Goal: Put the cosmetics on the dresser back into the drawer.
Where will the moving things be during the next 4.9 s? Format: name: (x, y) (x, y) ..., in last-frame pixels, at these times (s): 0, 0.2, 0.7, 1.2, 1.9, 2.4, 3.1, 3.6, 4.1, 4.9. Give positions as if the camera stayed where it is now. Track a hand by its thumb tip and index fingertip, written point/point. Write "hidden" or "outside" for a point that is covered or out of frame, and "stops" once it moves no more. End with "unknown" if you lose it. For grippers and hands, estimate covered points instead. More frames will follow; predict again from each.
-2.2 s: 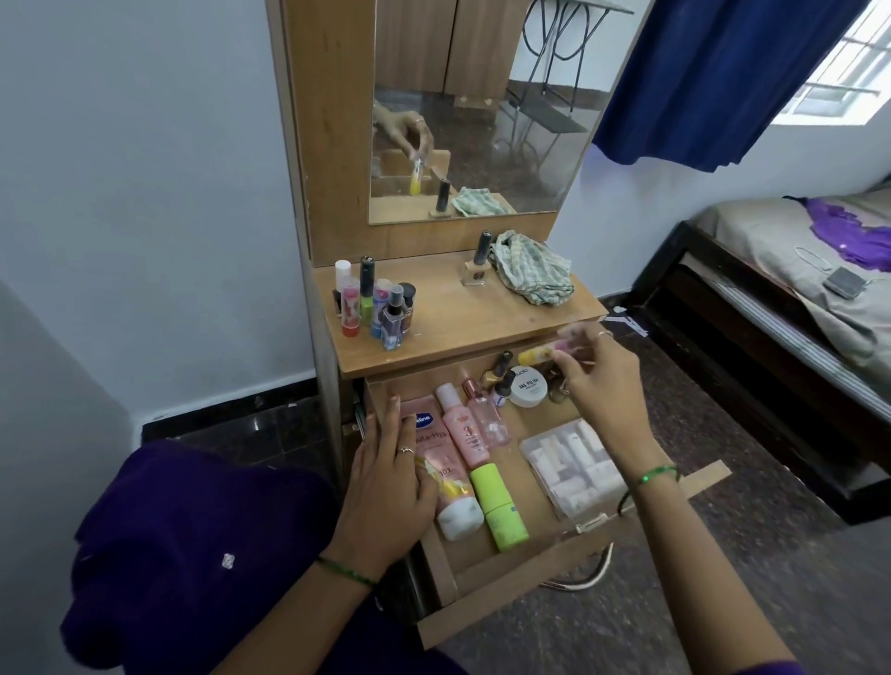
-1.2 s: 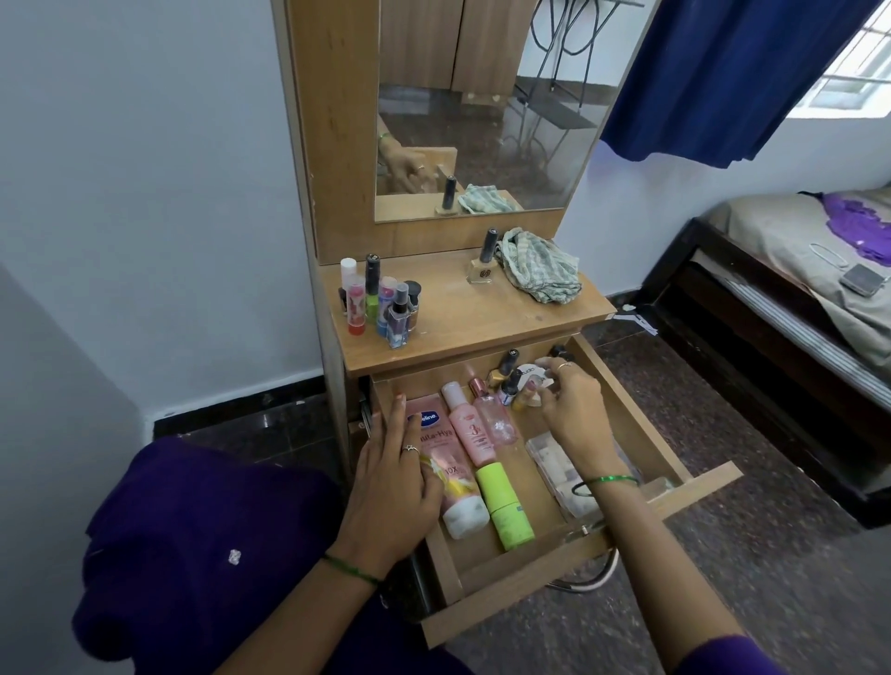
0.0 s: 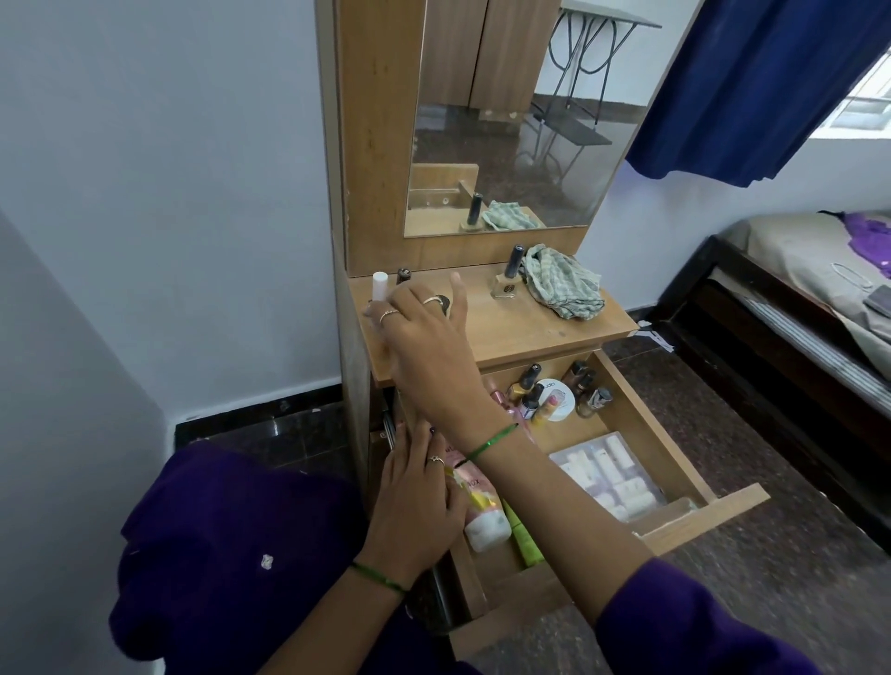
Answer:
pink lip balm tube with red base: (383, 338) (382, 346) (550, 394) (547, 410) (541, 408) hidden hidden (538, 410) stops
pink lip balm tube with blue base: (414, 318) (414, 318) (414, 318) (414, 318) (414, 318) (414, 318) (486, 339) (563, 420) (552, 418) (548, 418)
right hand: (400, 335)/(376, 316) (395, 345)/(385, 335) (560, 395)/(561, 385) (551, 415)/(551, 409) (555, 403)/(549, 377) (405, 296)/(429, 272) (488, 329)/(491, 331) (563, 418)/(567, 414) (558, 420)/(566, 408) (572, 438)/(579, 422)

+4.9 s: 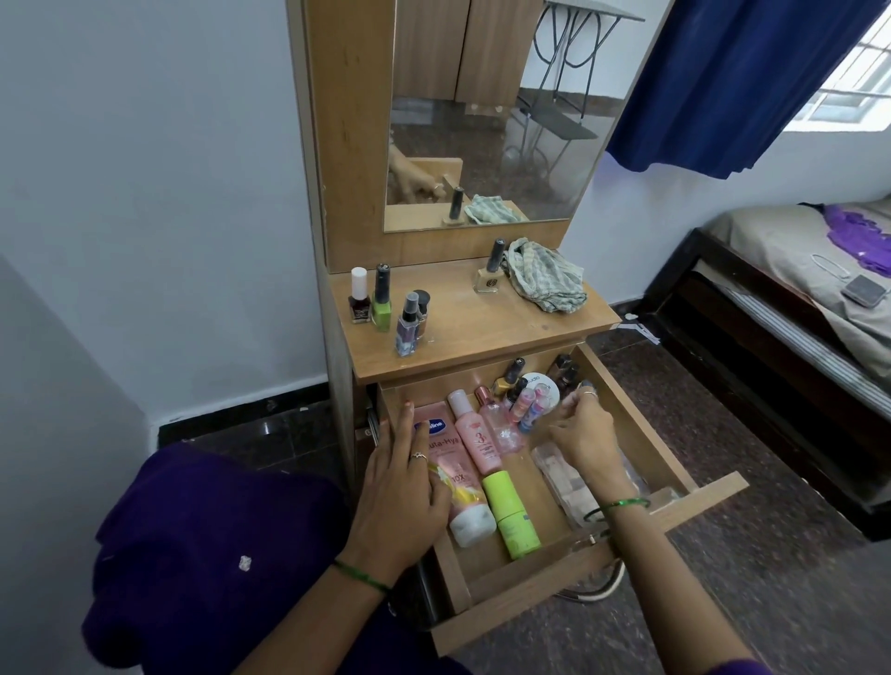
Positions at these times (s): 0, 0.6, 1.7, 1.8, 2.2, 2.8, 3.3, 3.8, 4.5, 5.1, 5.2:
small clear bluish bottle with grey cap: (408, 327) (408, 326) (601, 404) (599, 402) (593, 405) stops
brown bottle with wide black cap: (420, 315) (420, 315) (420, 315) (420, 315) (420, 315) (420, 315) (418, 321) (603, 390) (575, 405) stops
right hand: (556, 431)/(563, 415) (403, 306)/(411, 271) (604, 400)/(612, 395) (603, 399)/(609, 393) (606, 396)/(605, 388) (551, 301)/(548, 298) (412, 329)/(419, 310) (592, 391)/(603, 378) (570, 406)/(574, 386) (538, 292)/(544, 267) (513, 278)/(510, 232)

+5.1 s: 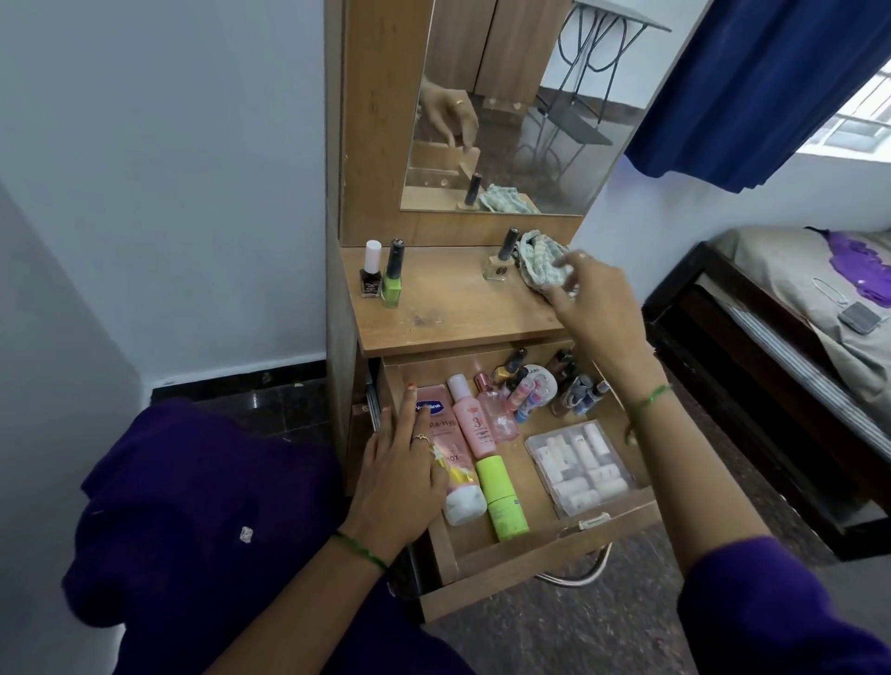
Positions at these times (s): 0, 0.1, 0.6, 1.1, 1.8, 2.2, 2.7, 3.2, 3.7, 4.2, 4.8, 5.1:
beige nail polish with black cap: (501, 259) (501, 259) (516, 272) (582, 395) (556, 399) stops
green nail polish with black cap: (393, 273) (393, 273) (393, 273) (393, 273) (393, 273) (393, 273) (393, 274) (492, 298) (573, 408) (549, 416) (564, 412) (564, 412)
right hand: (548, 282)/(556, 258) (525, 266)/(526, 220) (545, 261)/(530, 259) (619, 384)/(596, 375) (572, 398)/(557, 390) (577, 336)/(561, 332) (396, 256)/(392, 232) (511, 276)/(530, 270) (576, 395)/(590, 392) (553, 412)/(572, 410) (527, 322)/(546, 342) (381, 278)/(371, 237)

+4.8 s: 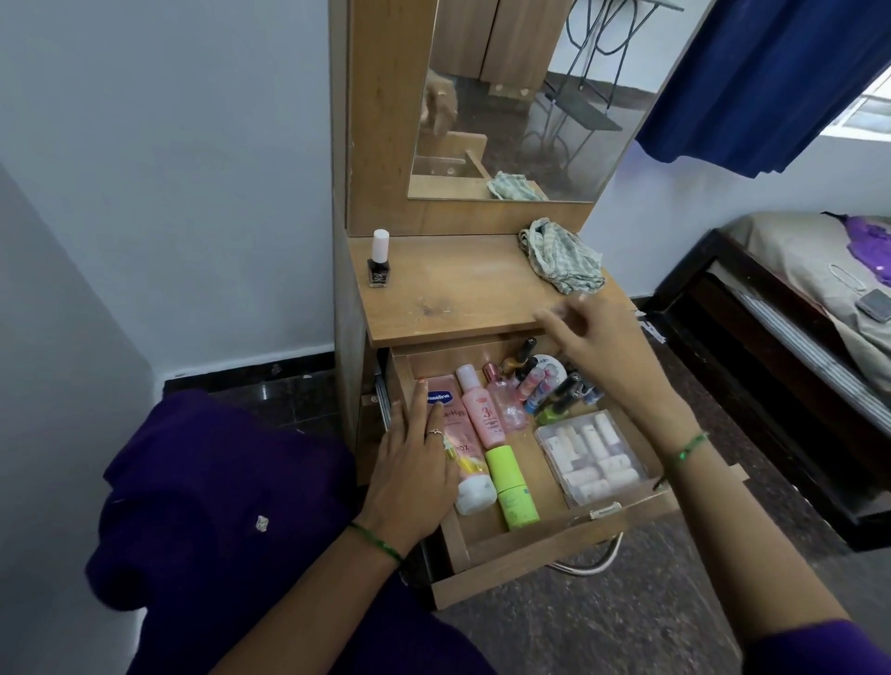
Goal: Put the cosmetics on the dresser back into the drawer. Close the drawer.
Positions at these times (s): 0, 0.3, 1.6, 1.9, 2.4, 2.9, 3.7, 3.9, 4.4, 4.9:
black nail polish with white cap: (379, 259) (379, 259) (604, 397) (605, 392) (602, 395) (677, 409) (677, 409) (677, 409) hidden hidden
wooden drawer with metal handle: (529, 451) (529, 451) (529, 451) (529, 451) (529, 451) (529, 451) (537, 429) (529, 404) (518, 368) (492, 353)
left hand: (454, 449)/(437, 390) (456, 447)/(438, 390) (456, 449)/(440, 393) (453, 448)/(439, 393) (456, 449)/(438, 395) (480, 452)/(449, 399) (561, 495)/(514, 405) (538, 447)/(500, 368) (496, 372)/(468, 309) (427, 349)/(451, 305)
right hand: (537, 311)/(557, 331) (389, 267)/(378, 226) (610, 393)/(608, 391) (605, 386)/(603, 381) (602, 392)/(601, 387) (670, 452)/(691, 428) (550, 534)/(582, 497) (535, 494)/(562, 465) (490, 423)/(530, 399) (465, 384)/(511, 352)

